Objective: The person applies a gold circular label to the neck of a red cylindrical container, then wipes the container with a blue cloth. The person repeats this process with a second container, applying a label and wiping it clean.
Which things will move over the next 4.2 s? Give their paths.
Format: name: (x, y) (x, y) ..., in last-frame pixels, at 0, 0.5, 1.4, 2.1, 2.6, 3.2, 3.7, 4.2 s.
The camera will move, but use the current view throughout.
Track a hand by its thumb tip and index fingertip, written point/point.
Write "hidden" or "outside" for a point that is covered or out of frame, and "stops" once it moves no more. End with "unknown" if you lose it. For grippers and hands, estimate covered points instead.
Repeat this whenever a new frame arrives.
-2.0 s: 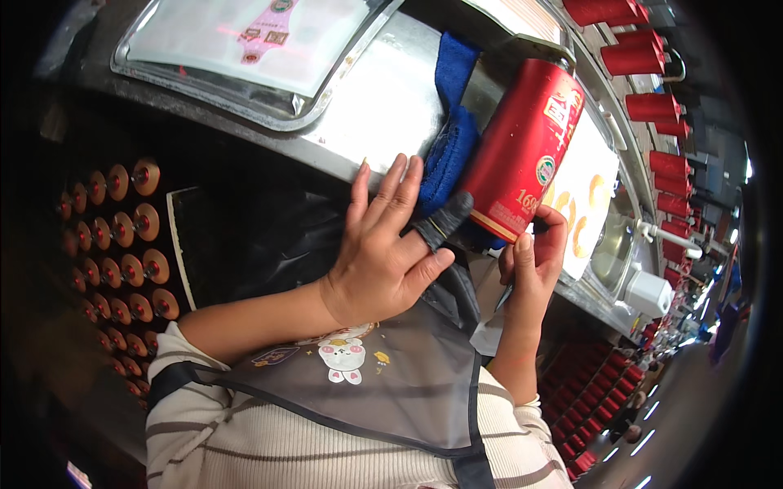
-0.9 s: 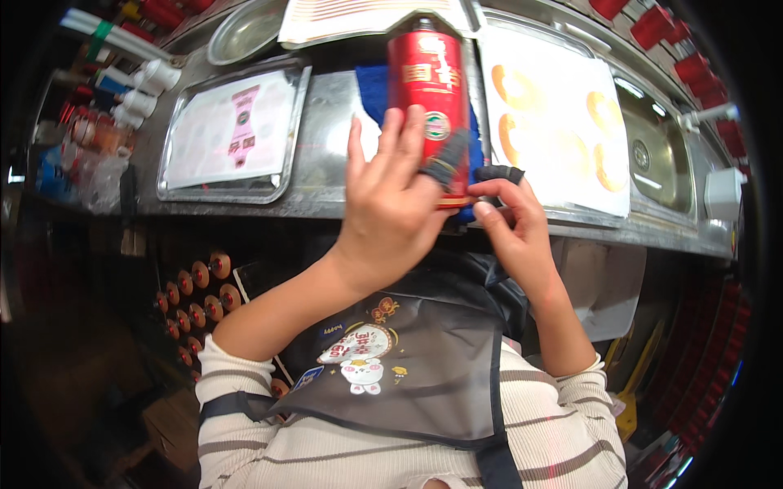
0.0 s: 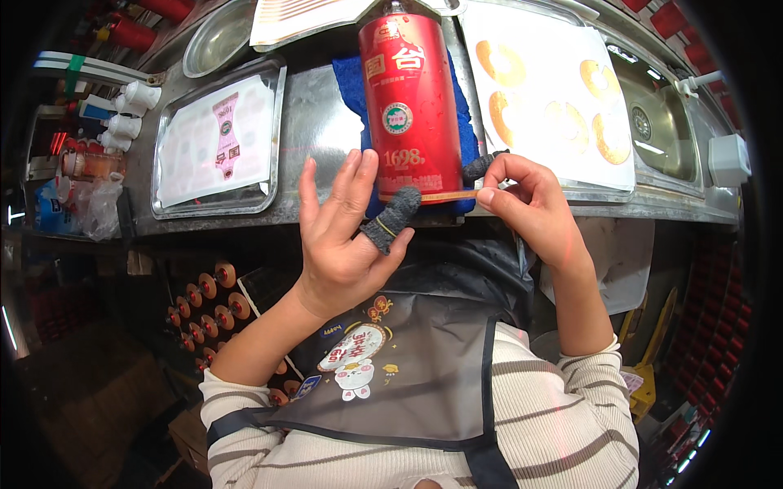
thin gold strip label: (440, 196) (462, 197) hidden (435, 202) (456, 197) (441, 200) (424, 202) (440, 199)
dark flat scraper card: (521, 253) (520, 252) (518, 249) (520, 254) (517, 251) (507, 254) (501, 253) hidden
left hand: (391, 233)/(402, 196) (432, 203)/(445, 177) (436, 216)/(442, 200) (392, 228)/(386, 207) (434, 200)/(442, 165) (401, 226)/(409, 193) (419, 209)/(398, 151) (390, 233)/(383, 190)
right hand: (479, 197)/(489, 198) (474, 198)/(478, 199) (476, 193)/(480, 194) (477, 198)/(483, 200) (475, 194)/(477, 197) (470, 195)/(474, 198) (466, 188)/(467, 192) (426, 196)/(471, 168)

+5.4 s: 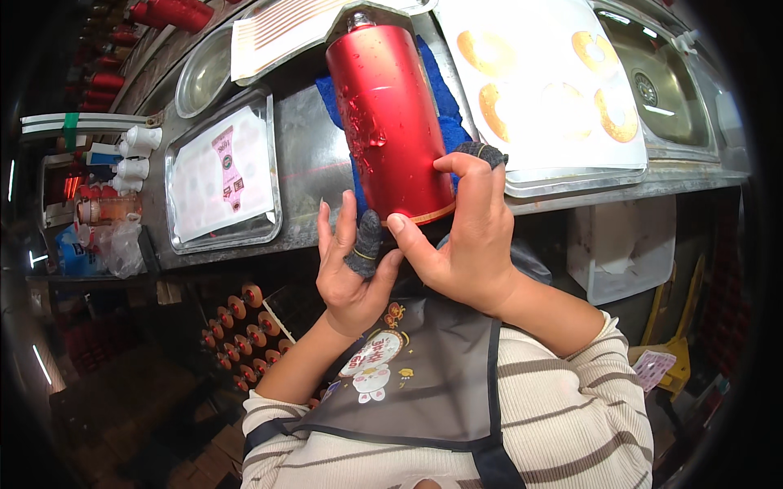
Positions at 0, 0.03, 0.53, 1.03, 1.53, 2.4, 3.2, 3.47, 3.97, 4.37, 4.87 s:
red bottle with gold printed labels: (389, 120) (389, 120) (390, 120) (385, 117) (386, 114) (379, 128) (384, 124) (414, 116) (391, 156) (193, 466) (348, 464)
thin gold strip label: (428, 216) (428, 217) (439, 212) hidden hidden (404, 220) (408, 217) (435, 203) (474, 248) hidden hidden
left hand: (397, 251)/(387, 225) (398, 251)/(387, 224) (400, 249)/(394, 220) (421, 234)/(424, 212) (435, 201)/(440, 154) (415, 212)/(358, 158) (321, 204)/(304, 166) (340, 31)/(348, 47) (277, 76)/(283, 78) (180, 470)/(169, 465) (340, 482)/(344, 487)
right hand: (398, 221)/(441, 160) (399, 220)/(441, 160) (415, 211)/(438, 162) (474, 205)/(463, 174) (451, 256)/(434, 240) (473, 244)/(466, 221) (418, 303)/(402, 294) (465, 222)/(485, 128) (441, 264)/(427, 125) (306, 306)/(238, 307) (327, 327)/(299, 339)

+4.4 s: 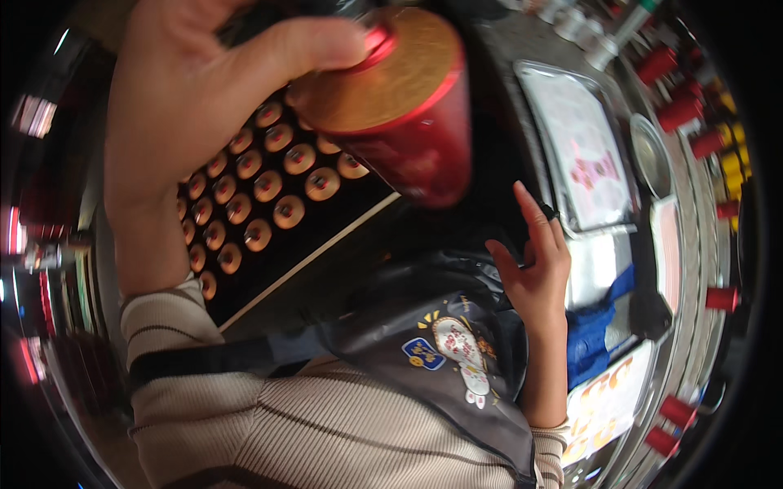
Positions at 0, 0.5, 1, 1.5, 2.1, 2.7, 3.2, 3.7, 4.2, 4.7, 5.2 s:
red bottle with gold printed labels: (398, 110) (223, 257) (227, 310) (217, 337) (221, 336) hidden hidden hidden hidden hidden hidden
plain red bottle: hidden hidden hidden hidden hidden hidden (715, 249) (742, 243) (697, 256) (686, 244) (681, 237)
gold C-shaped ring label: (619, 368) (619, 368) (619, 368) (619, 368) (619, 368) (619, 368) (619, 368) (619, 368) (648, 339) (651, 343) (671, 340)
dark flat scraper card: hidden hidden hidden hidden hidden hidden (661, 348) (629, 374) (608, 379) (634, 381) (649, 380)
left hand: (342, 49)/(343, 20) (197, 250)/(187, 254) (208, 311)/(201, 317) (213, 336)/(209, 340) (202, 330)/(197, 334) (635, 162)/(631, 142) (720, 266)/(730, 227) (728, 245)/(739, 212) (636, 244)/(656, 192) (627, 276)/(654, 204) (638, 273)/(669, 205)
right hand: (498, 252)/(517, 190) (417, 234)/(401, 201) (422, 225)/(411, 202) (429, 226)/(419, 204) (440, 223)/(434, 197) (619, 322)/(635, 304) (679, 328)/(693, 324) (647, 358)/(654, 352) (626, 355)/(628, 363) (648, 352)/(655, 352) (666, 350)/(664, 354)

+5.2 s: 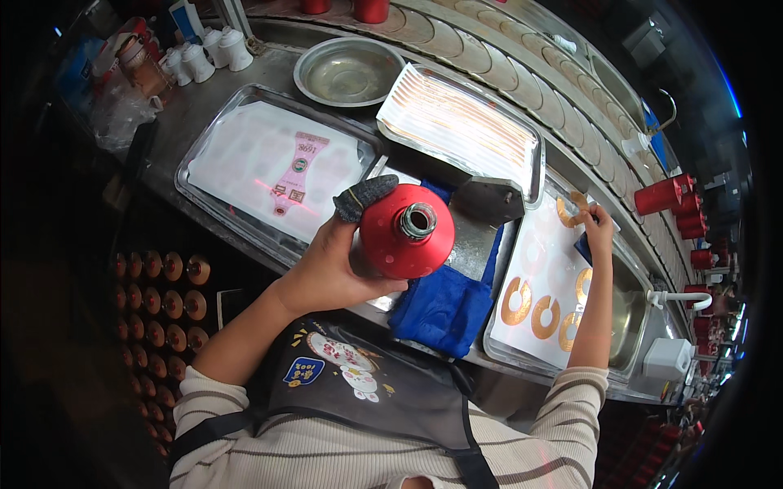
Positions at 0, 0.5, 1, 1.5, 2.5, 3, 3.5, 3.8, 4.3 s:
plain red bottle: (404, 235) (400, 198) (400, 198) (395, 203) (403, 216) (399, 216) (403, 218) stops
gold C-shaped ring label: (571, 209) (530, 260) (437, 244) (415, 212) (412, 218) stops
dark flat scraper card: (585, 248) (533, 331) (450, 319) (442, 285) (425, 295) stops
left hand: (397, 289)/(383, 190) (363, 286)/(349, 218) (380, 246)/(373, 214) (359, 209)/(352, 156) (378, 232)/(383, 173) stops
right hand: (580, 210)/(582, 212) (540, 265)/(536, 247) (460, 251)/(474, 208) (446, 215)/(473, 168) (418, 234)/(465, 172) (425, 231)/(461, 172) stops

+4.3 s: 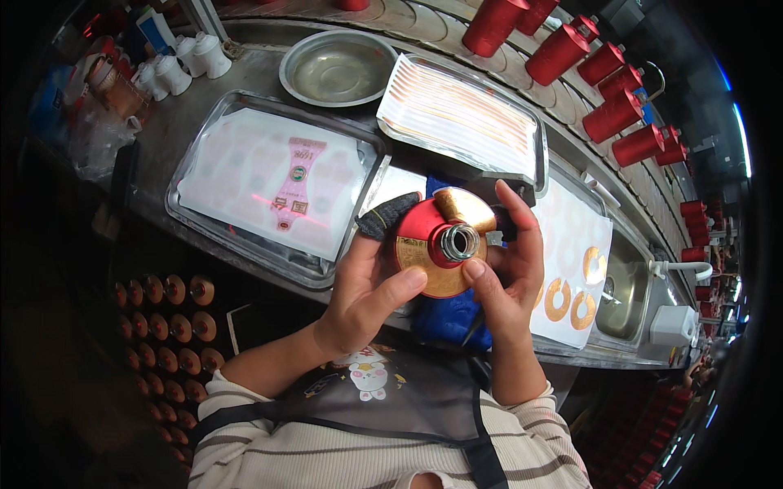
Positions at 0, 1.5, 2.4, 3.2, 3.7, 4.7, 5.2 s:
plain red bottle: (439, 246) (439, 242) (430, 240) (424, 238) (443, 241) stops
dark flat scraper card: (472, 326) (474, 323) (475, 310) (470, 315) (483, 319) (475, 321) hidden
left hand: (421, 274)/(415, 196) (437, 322)/(425, 278) (433, 298)/(423, 193) (447, 283)/(414, 202) (431, 304)/(425, 196) (440, 259)/(446, 193) (442, 266)/(444, 193)
right hand: (467, 262)/(498, 187) (467, 253)/(499, 179) (468, 243)/(484, 181) (463, 254)/(487, 187) (476, 253)/(503, 182) (465, 247)/(474, 202) (460, 250)/(467, 208)

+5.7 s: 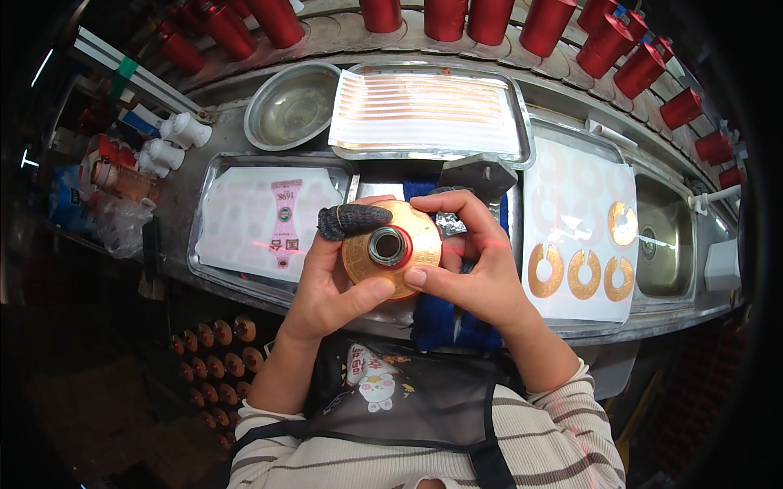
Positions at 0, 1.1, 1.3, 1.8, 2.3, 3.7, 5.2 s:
plain red bottle: (390, 251) (389, 253) (391, 251) (393, 251) (392, 250) (410, 238) (422, 234)
gold C-shaped ring label: (390, 251) (389, 253) (391, 251) (393, 250) (392, 249) (415, 230) (428, 227)
dark flat scraper card: hidden (457, 309) (458, 304) (466, 286) (472, 193) (419, 318) (455, 280)
left hand: (388, 288)/(382, 210) (403, 283)/(386, 201) (405, 281)/(387, 200) (406, 295)/(387, 205) (406, 291)/(389, 205) (447, 266)/(380, 213) (454, 286)/(390, 196)
right hand: (410, 275)/(419, 210) (419, 239)/(415, 207) (419, 235)/(416, 207) (455, 278)/(469, 243) (453, 198)/(463, 175) (433, 305)/(407, 307) (442, 288)/(445, 279)

